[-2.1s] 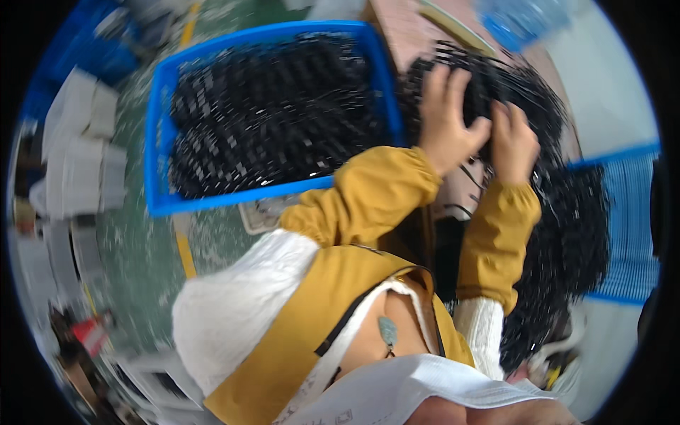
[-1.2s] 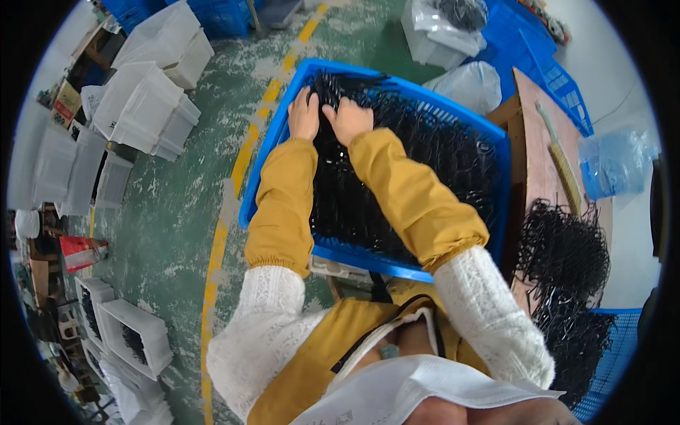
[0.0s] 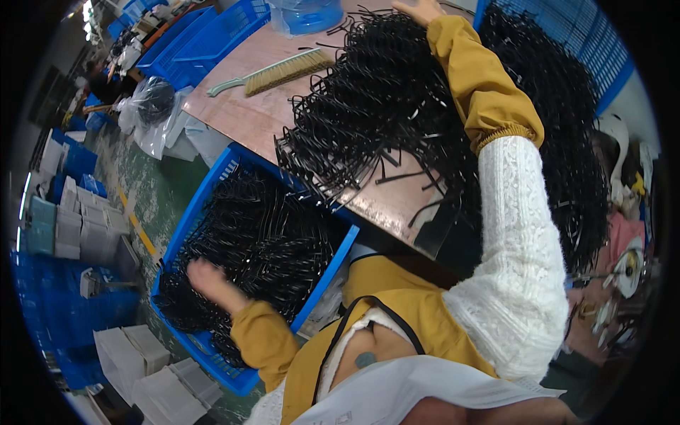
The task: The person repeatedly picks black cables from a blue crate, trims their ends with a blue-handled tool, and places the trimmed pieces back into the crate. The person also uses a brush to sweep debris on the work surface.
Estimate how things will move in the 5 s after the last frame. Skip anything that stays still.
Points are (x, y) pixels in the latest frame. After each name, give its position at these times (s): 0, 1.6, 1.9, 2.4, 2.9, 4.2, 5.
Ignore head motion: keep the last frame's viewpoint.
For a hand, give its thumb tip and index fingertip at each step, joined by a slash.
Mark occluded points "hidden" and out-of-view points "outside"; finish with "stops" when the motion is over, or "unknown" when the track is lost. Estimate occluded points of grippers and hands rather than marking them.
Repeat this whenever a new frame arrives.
large bundle of black eyeglass frames: (361, 101) (380, 88) (280, 124) (202, 243) (219, 243) (214, 258) (226, 230)
left hand: (201, 266)/(190, 263) (241, 100)/(226, 88) (201, 238)/(184, 224) (168, 306)/(164, 306) (162, 256)/(159, 255) (159, 286)/(156, 280) (201, 209)/(189, 199)
right hand: outside outside outside (211, 218)/(222, 187) (208, 206)/(216, 177) (205, 209)/(221, 191) (247, 217)/(241, 195)

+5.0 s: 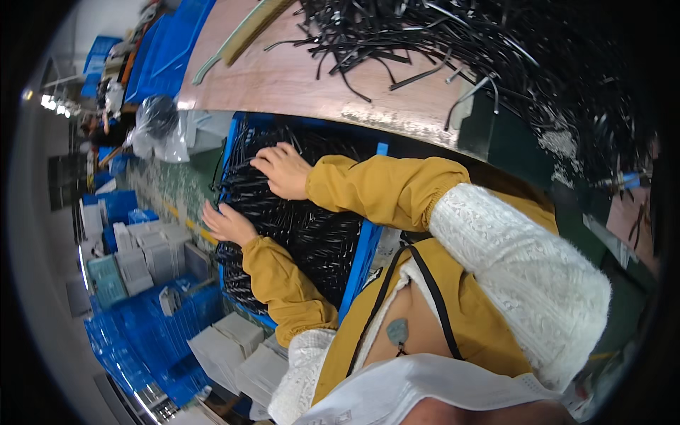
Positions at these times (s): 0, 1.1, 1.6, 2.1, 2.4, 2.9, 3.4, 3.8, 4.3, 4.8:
large bundle of black eyeglass frames: (260, 202) (231, 224) stops
mint-green hand brush: (246, 32) (246, 32) (246, 32) (249, 28) (251, 24) outside outside outside outside outside
pile of black eyeglass temple arms: (398, 27) outside (404, 14) (395, 18) (395, 18) (395, 18) (397, 16) (393, 28) (397, 15) outside
left hand: (224, 195)/(211, 191) outside outside (221, 71)/(215, 59) (226, 60)/(221, 53) (263, 21)/(256, 15) outside outside outside outside
right hand: (270, 184)/(254, 165) (542, 177)/(540, 172) (538, 179)/(537, 174) (542, 172)/(538, 168) (542, 173)/(539, 167) (539, 176)/(539, 170) (536, 183)/(535, 178) (531, 192)/(533, 186) (530, 204)/(532, 202) (533, 187)/(535, 188)

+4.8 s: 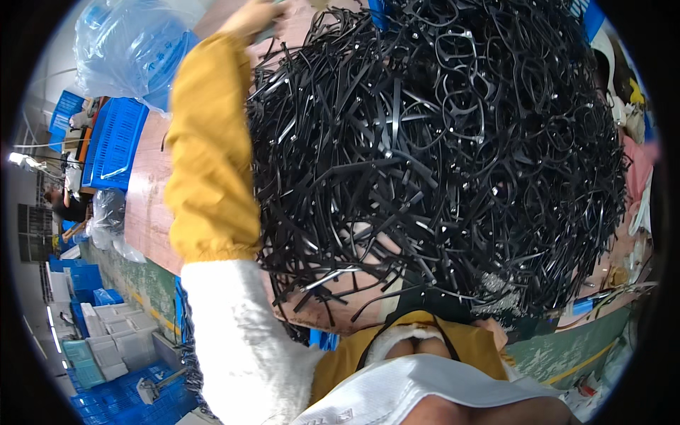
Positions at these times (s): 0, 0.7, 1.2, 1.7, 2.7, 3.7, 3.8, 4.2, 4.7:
mint-green hand brush: (283, 13) (297, 15) (309, 35) (230, 52) (186, 113) (202, 90) (220, 58) (243, 60) (169, 120)
pile of black eyeglass temple arms: (327, 165) (327, 165) (318, 159) (311, 169) stops
left hand: (284, 13)/(282, 13) (241, 33)/(246, 19) (225, 50)/(240, 42) (208, 89)/(205, 82) (171, 171)/(168, 155) (167, 183)/(162, 159) (191, 113)/(188, 90) (181, 132)/(186, 110) (191, 125)/(178, 113)
right hand: (472, 329)/(474, 327) (470, 329)/(473, 329) (466, 339)/(469, 332) (471, 324)/(475, 321) (471, 307)/(475, 304) (469, 317)/(472, 313) unknown

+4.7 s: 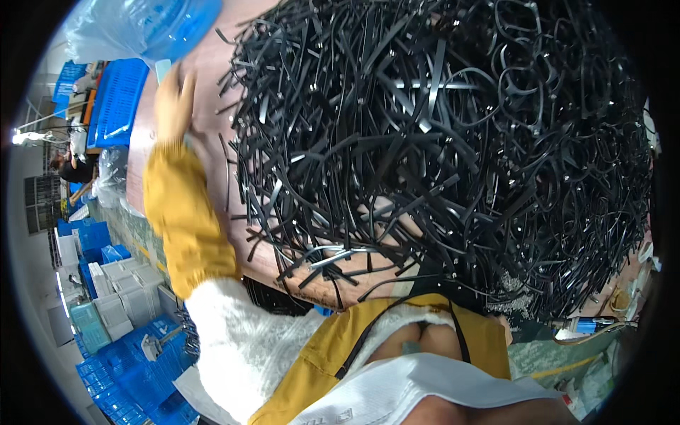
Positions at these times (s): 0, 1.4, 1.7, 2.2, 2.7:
mint-green hand brush: (165, 74) (190, 117) (190, 117) (190, 117) hidden
pile of black eyeglass temple arms: (324, 138) (354, 174) (398, 177) (462, 268) hidden
single black eyeglass temple arm: hidden hidden (454, 351) (449, 327) (445, 310)
left hand: (191, 78)/(176, 66) (337, 267)/(293, 221) (409, 221)/(370, 197) (425, 328)/(435, 313) (430, 319)/(431, 309)

